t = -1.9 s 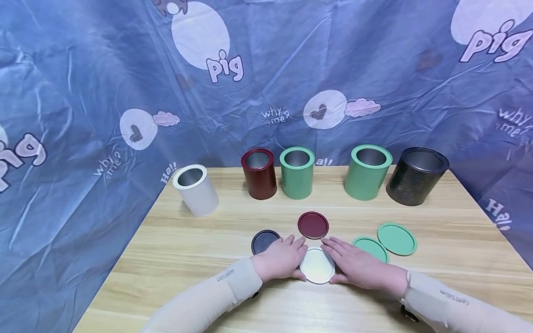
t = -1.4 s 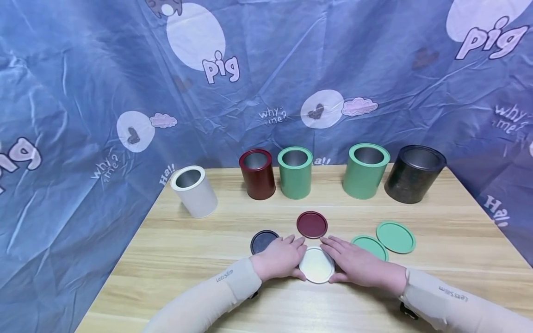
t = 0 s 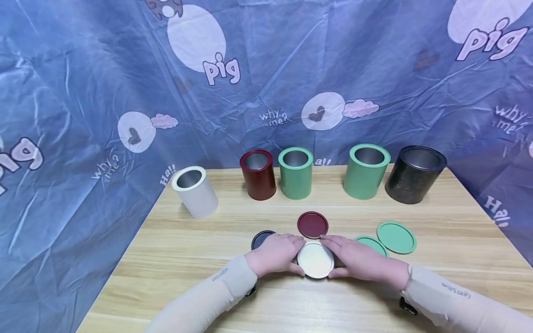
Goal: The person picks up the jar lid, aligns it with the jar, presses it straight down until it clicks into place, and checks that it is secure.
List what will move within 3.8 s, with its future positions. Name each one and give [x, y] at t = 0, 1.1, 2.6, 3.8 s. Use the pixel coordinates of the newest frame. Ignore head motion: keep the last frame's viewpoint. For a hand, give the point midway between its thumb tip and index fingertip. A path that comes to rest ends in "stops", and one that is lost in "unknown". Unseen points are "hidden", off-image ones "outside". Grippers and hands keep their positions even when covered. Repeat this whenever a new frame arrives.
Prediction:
white round lid: [316, 260] [282, 232] [214, 190] [187, 175]
left hand: [309, 263] [277, 237] [209, 196] [181, 179]
right hand: [329, 260] [298, 232] [229, 188] [201, 174]

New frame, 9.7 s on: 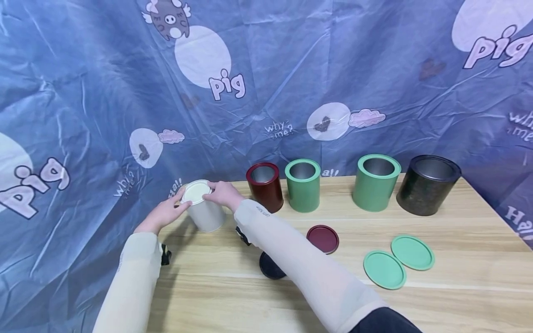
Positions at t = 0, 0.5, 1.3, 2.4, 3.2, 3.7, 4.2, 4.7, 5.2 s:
left hand: [190, 194] [190, 194] [190, 192] [224, 194] [270, 210] [298, 230] [315, 237] unknown
right hand: [208, 189] [208, 189] [210, 182] [258, 191] [310, 213] [333, 226] [338, 235] [339, 240] [339, 241]

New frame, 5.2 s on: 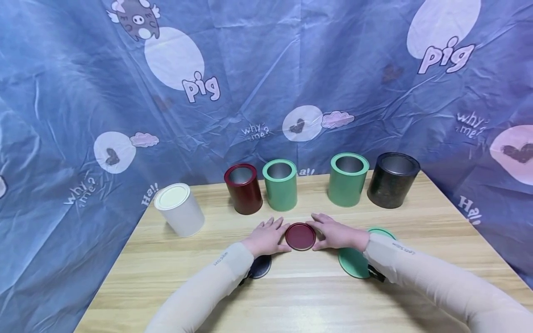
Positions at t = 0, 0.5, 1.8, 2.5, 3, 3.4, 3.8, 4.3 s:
dark red round lid: [301, 236] [300, 235] hidden [299, 235] [298, 231] [296, 227] [295, 221] [288, 215]

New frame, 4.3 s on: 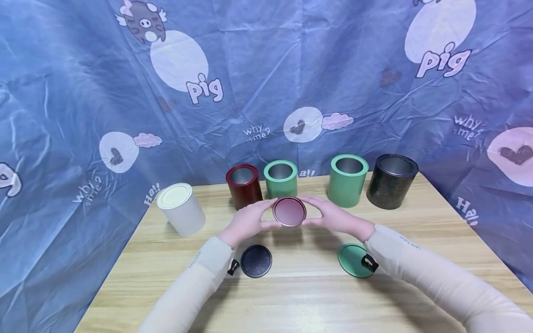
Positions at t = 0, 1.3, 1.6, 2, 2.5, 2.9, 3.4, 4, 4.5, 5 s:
dark red round lid: [289, 212] [258, 181] [253, 176] [248, 172] [241, 167] [239, 168] [240, 170] stops
left hand: [286, 213] [254, 185] [249, 181] [244, 174] [237, 170] [235, 170] [236, 172] stops
right hand: [305, 212] [276, 180] [270, 175] [263, 168] [255, 165] [252, 166] [253, 168] [253, 171] stops

